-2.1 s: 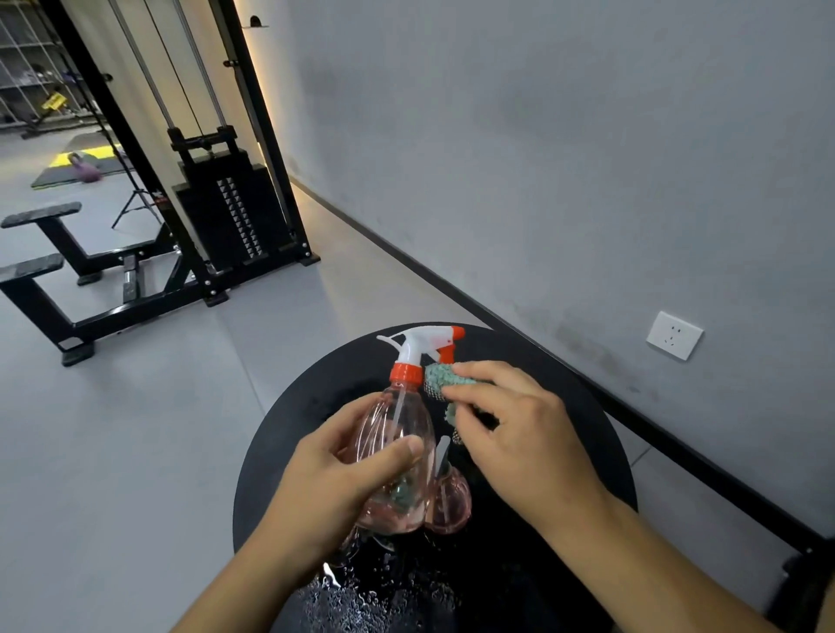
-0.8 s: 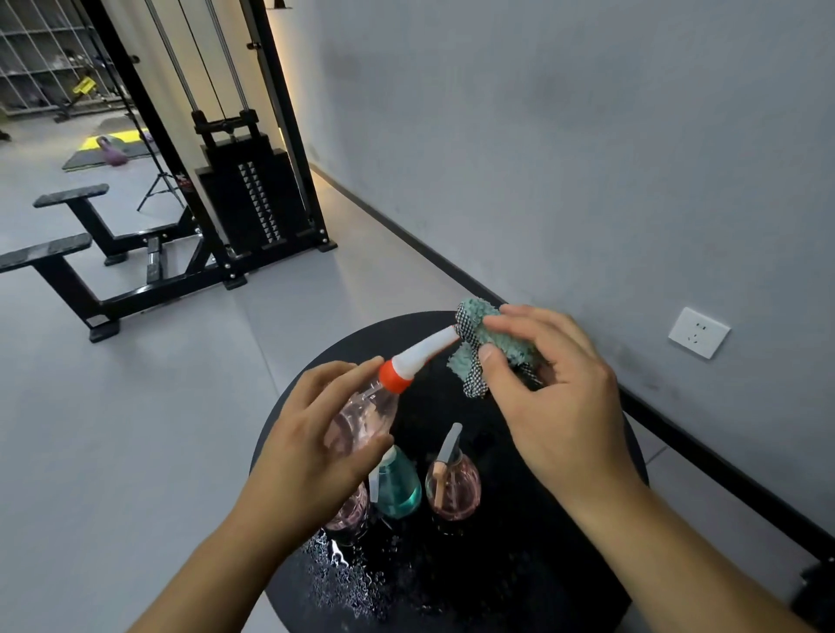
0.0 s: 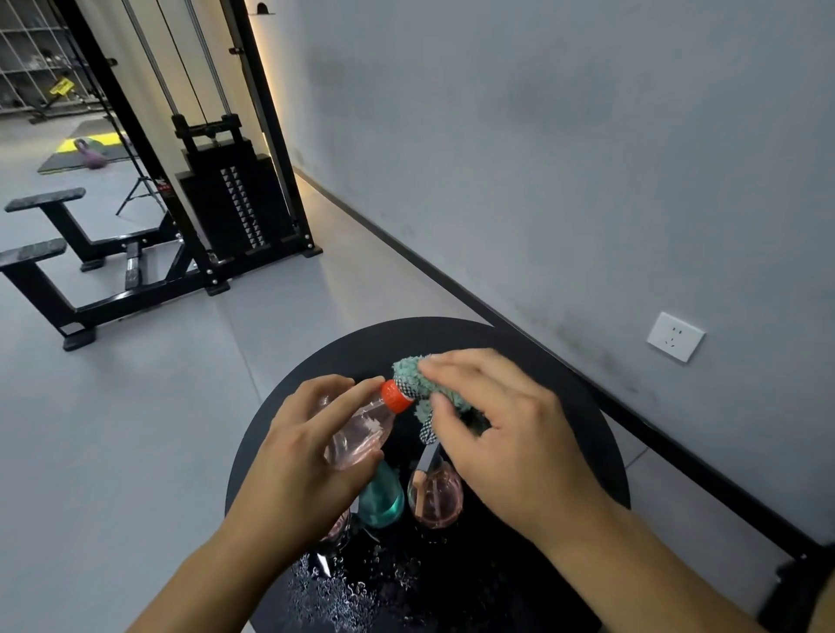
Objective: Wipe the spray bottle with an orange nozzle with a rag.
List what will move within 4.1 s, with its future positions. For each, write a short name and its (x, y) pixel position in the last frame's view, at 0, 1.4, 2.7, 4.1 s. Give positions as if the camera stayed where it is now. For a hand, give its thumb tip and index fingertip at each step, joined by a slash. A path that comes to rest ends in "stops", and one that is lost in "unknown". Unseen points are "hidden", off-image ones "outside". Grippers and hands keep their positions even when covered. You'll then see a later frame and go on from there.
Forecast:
clear spray bottle with orange nozzle: (361, 431) (381, 433) (336, 403) (359, 387)
green rag: (425, 388) (461, 373) (473, 392) (469, 395)
left hand: (379, 455)/(381, 376) (395, 456)/(381, 371) (362, 428)/(338, 373) (352, 385)/(368, 378)
right hand: (447, 395)/(430, 359) (466, 364)/(459, 331) (476, 378)/(467, 353) (471, 383)/(464, 358)

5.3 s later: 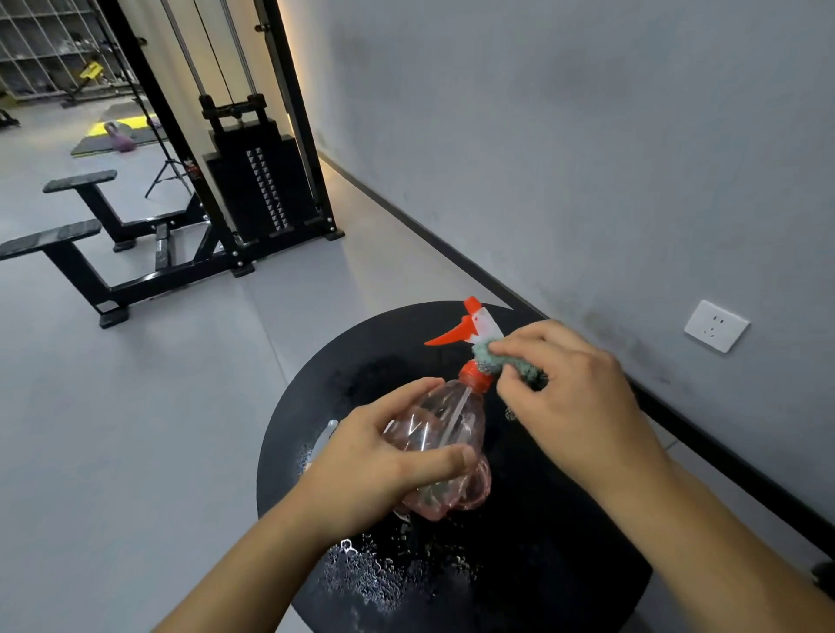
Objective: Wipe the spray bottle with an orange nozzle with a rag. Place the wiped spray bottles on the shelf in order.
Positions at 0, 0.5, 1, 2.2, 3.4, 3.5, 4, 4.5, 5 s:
clear spray bottle with orange nozzle: (446, 424) (466, 439) (458, 431) (460, 444) (561, 442) (576, 457) (570, 475) (554, 467) (552, 474)
green rag: (502, 360) (508, 348) (519, 350) (469, 362) (651, 431) (663, 443) (635, 489) (609, 488) (597, 495)
left hand: (471, 463)/(452, 387) (487, 480)/(470, 401) (483, 465)/(460, 386) (491, 482)/(468, 387) (603, 485)/(548, 423) (618, 500)/(566, 435) (609, 506)/(551, 443) (585, 490)/(542, 450) (580, 506)/(528, 443)
right hand: (512, 372)/(492, 349) (523, 360)/(507, 333) (528, 361)/(513, 337) (489, 375)/(470, 352) (659, 431)/(645, 407) (666, 443)/(657, 420) (643, 497)/(639, 481) (616, 498)/(617, 482) (600, 505)/(605, 474)

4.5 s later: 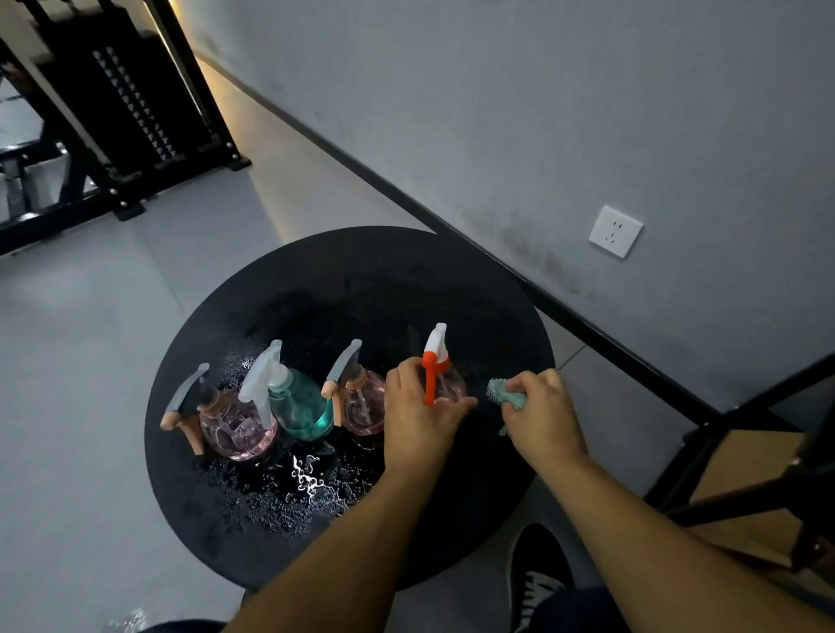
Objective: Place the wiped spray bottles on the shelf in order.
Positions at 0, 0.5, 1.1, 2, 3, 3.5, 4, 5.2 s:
clear spray bottle with orange nozzle: (445, 381) (447, 388) (426, 406) (523, 446) hidden hidden hidden hidden
green rag: (504, 394) (492, 402) (496, 406) (502, 412) stops
left hand: (475, 399)/(433, 366) (471, 414)/(422, 361) (381, 442)/(388, 403) (418, 403)/(394, 359) unknown
right hand: (509, 402)/(510, 387) (494, 410)/(501, 382) (435, 394)/(447, 353) (512, 374)/(516, 355) unknown

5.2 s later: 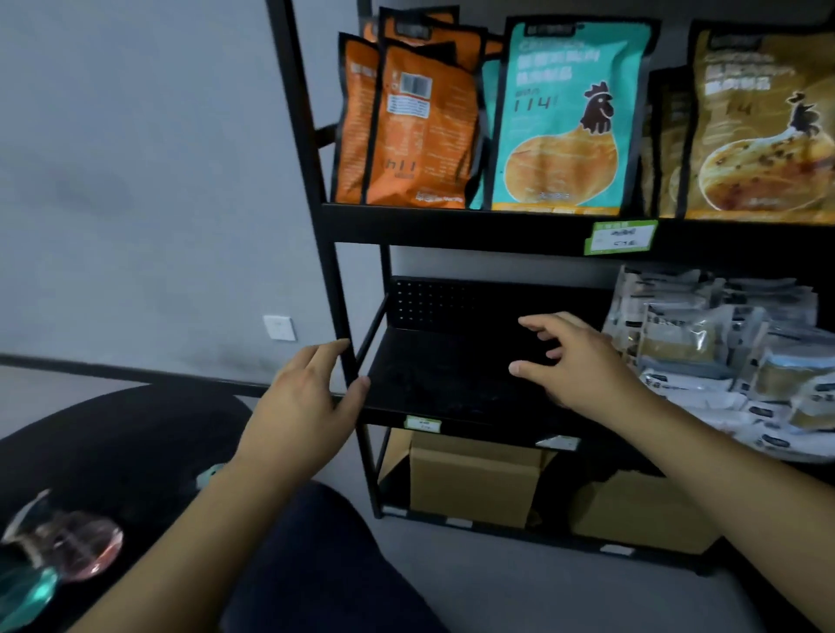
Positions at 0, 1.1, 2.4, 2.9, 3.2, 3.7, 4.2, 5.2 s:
pink spray bottle with grey and peach nozzle: (76, 543) (76, 543) (73, 543) (77, 515) (119, 465) (322, 405) (486, 385) (513, 371)
left hand: (366, 374)/(345, 334) outside outside outside outside (214, 412)/(207, 363) (373, 390)/(369, 353) (447, 361)/(442, 336)
right hand: (514, 365)/(521, 319) (69, 500)/(82, 451) (41, 526)/(41, 525) (48, 488)/(38, 489) (82, 441)/(82, 441) (307, 377)/(308, 368) (489, 359)/(482, 345) (523, 343)/(521, 341)

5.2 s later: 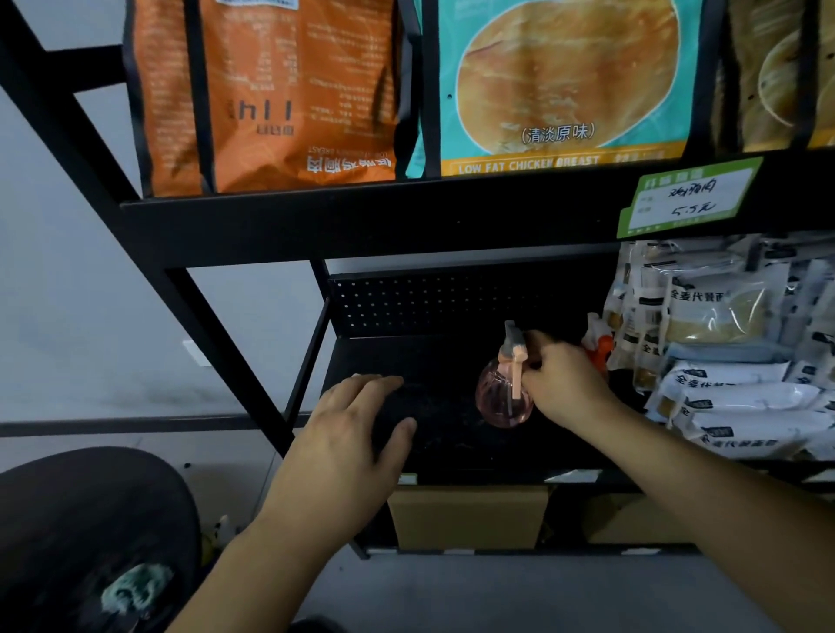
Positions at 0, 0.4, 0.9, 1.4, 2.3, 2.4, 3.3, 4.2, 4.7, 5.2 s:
teal spray bottle: outside outside outside outside outside outside outside outside (138, 529) (362, 442)
left hand: (410, 420)/(399, 376) (395, 422)/(384, 375) (251, 512)/(242, 446) outside outside outside outside outside outside (319, 421)/(341, 375)
right hand: (515, 354)/(512, 351) (532, 371)/(521, 355) (475, 397)/(456, 359) (94, 551)/(81, 478) outside outside outside outside (232, 512)/(234, 443) (461, 442)/(463, 393)

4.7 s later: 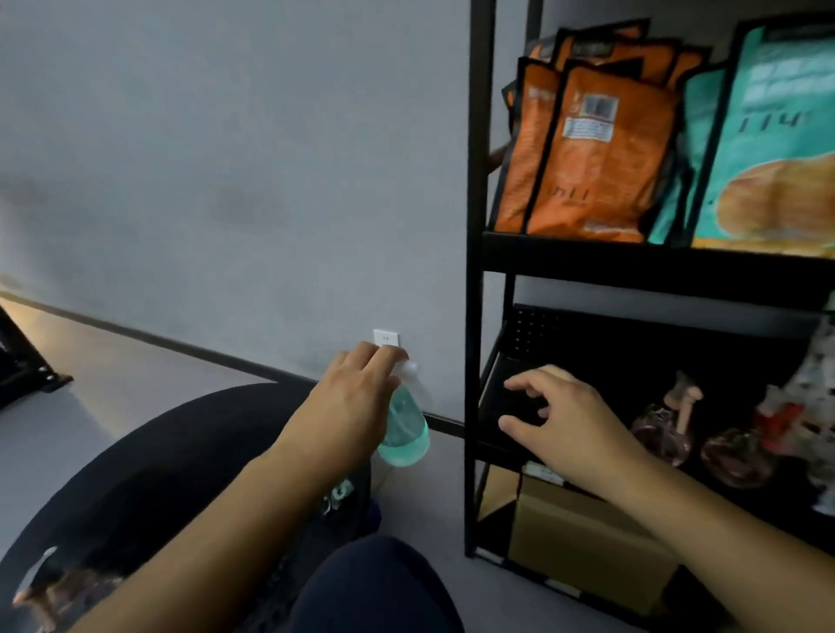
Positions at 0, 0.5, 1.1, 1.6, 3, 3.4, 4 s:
teal spray bottle: (403, 424) (536, 430) (592, 427) (593, 419) hidden hidden hidden
left hand: (390, 390)/(403, 356) (540, 390)/(562, 364) (600, 382)/(630, 367) (613, 373)/(639, 360) (136, 526)/(131, 462) outside (34, 592)/(42, 549)
right hand: (502, 417)/(503, 380) (650, 436)/(653, 404) (696, 445)/(703, 421) (688, 444)/(692, 423) (235, 492)/(236, 456) (132, 536)/(137, 499) (122, 535)/(125, 509)

